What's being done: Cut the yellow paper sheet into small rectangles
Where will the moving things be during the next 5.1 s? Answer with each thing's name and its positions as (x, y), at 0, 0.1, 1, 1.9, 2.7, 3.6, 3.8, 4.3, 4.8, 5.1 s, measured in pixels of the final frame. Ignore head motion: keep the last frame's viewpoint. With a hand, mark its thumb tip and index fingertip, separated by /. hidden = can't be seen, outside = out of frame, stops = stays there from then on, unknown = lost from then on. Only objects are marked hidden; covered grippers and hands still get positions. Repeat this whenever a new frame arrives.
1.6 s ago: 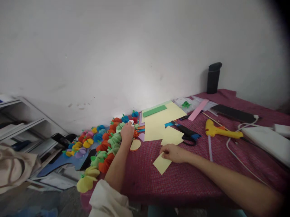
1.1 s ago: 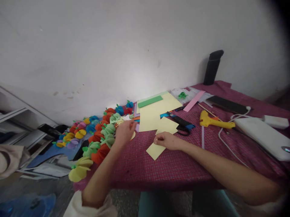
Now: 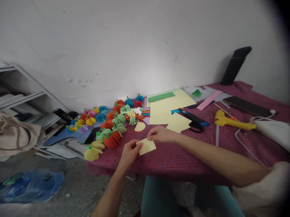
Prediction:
small yellow paper rectangle: (146, 146) (143, 148) (140, 149) (135, 142) stops
small yellow paper rectangle: (178, 125) (178, 125) (178, 125) (178, 125) (176, 124) (169, 120) (168, 119) (172, 123) stops
left hand: (143, 144)/(143, 147) (140, 143)/(139, 145) (136, 145)/(136, 143) (138, 147)/(138, 140) (178, 132)/(177, 133) (170, 118)/(171, 117) (167, 116)/(167, 115) (171, 119)/(172, 118) (166, 119)/(168, 117) (167, 118)/(169, 116)
right hand: (149, 139)/(149, 142) (149, 145)/(149, 148) (138, 141)/(136, 141) (138, 137)/(138, 134) (181, 123)/(180, 116) (174, 124)/(177, 126) (175, 128)/(176, 128) (177, 120)/(180, 123) (181, 118)/(176, 118) (182, 120)/(175, 120)

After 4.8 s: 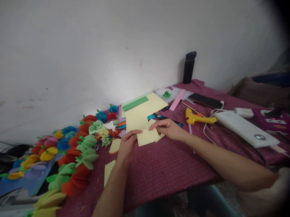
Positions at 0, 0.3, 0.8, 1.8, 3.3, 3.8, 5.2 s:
small yellow paper rectangle: (147, 136) (148, 137) (150, 140) (151, 141) (151, 143) (151, 144) (147, 132)
left hand: (139, 135)/(141, 132) (139, 133)/(142, 128) (145, 135)/(148, 136) (148, 136)/(149, 140) (147, 135)/(150, 140) (148, 136)/(150, 140) (146, 135)/(148, 136)
right hand: (155, 129)/(150, 131) (156, 131)/(150, 132) (151, 133)/(155, 137) (151, 134)/(159, 138) (150, 135)/(156, 138) stops

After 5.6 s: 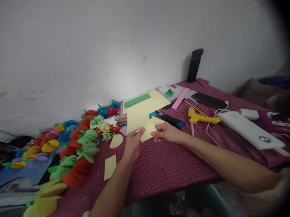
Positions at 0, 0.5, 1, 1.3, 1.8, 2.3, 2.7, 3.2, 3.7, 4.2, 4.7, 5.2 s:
small yellow paper rectangle: (147, 131) (148, 130) (152, 136) (155, 137) (148, 133) (148, 129) (148, 128) (147, 129) (148, 132) (154, 137) (154, 137) (158, 140)
left hand: (144, 129)/(148, 127) (141, 126)/(146, 123) (149, 131)/(151, 128) (152, 133)/(154, 132) (145, 130)/(147, 128) (142, 127)/(146, 131) (143, 128)/(145, 135) (148, 131)/(150, 130) (153, 135)/(153, 133) (156, 140)/(156, 142) (157, 140)/(157, 142) (160, 143)/(159, 147)
right hand: (152, 135)/(155, 138) (152, 133)/(155, 137) (153, 129)/(152, 130) (153, 130)/(155, 132) (156, 125)/(159, 127) (153, 130)/(156, 135) (154, 129)/(157, 133) (154, 130)/(157, 134) (153, 133)/(154, 134) (154, 135)/(155, 135) stops

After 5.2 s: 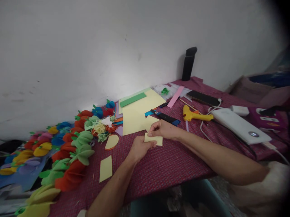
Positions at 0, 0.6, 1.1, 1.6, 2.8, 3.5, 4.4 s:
small yellow paper rectangle: (154, 139) (155, 139) (150, 136) (147, 134) (145, 124) (144, 134) (148, 136)
left hand: (155, 142)/(154, 146) (156, 142)/(156, 146) (153, 138)/(153, 141) (150, 137)/(151, 138) (140, 129)/(143, 134) (141, 130)/(143, 129) (142, 131)/(143, 132)
right hand: (148, 135)/(150, 135) (148, 130)/(150, 133) (149, 130)/(150, 132) (150, 126)/(151, 128) (151, 126)/(156, 131) (148, 133)/(151, 137) (149, 129)/(152, 132)

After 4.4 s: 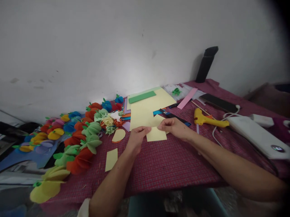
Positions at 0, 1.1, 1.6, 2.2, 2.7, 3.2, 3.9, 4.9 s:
small yellow paper rectangle: (156, 134) (158, 136) (163, 139) (162, 147) (161, 151) (165, 148) (164, 153) (164, 155)
left hand: (151, 128)/(152, 129) (153, 130)/(154, 129) (153, 136)/(154, 140) (159, 141)/(160, 144) (160, 142)/(161, 144) (149, 143)/(152, 145) (161, 145)/(160, 150) (158, 149)/(158, 155)
right hand: (159, 127)/(162, 130) (160, 128)/(161, 130) (164, 130)/(165, 132) (166, 132)/(168, 134) (159, 139)/(159, 140) (163, 135)/(163, 137) (163, 137)/(163, 139) (158, 144)/(160, 145)

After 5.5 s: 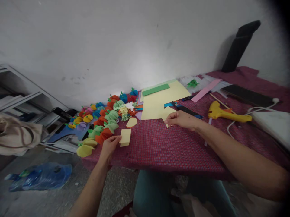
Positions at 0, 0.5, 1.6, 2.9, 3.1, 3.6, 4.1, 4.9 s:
small yellow paper rectangle: (169, 116) (169, 116) (171, 115) (164, 118) (163, 119) (163, 121) stops
left hand: (122, 136)/(122, 137) (122, 137)/(120, 132) (161, 128)/(162, 123) (156, 117)/(159, 115) (154, 115)/(157, 111) (160, 116)/(156, 111) stops
right hand: (164, 122)/(167, 126) (165, 121)/(168, 124) (178, 110)/(178, 111) (170, 114)/(166, 114) (170, 115)/(166, 114) (166, 115)/(166, 120) (165, 119)/(169, 123) (165, 120)/(171, 123)

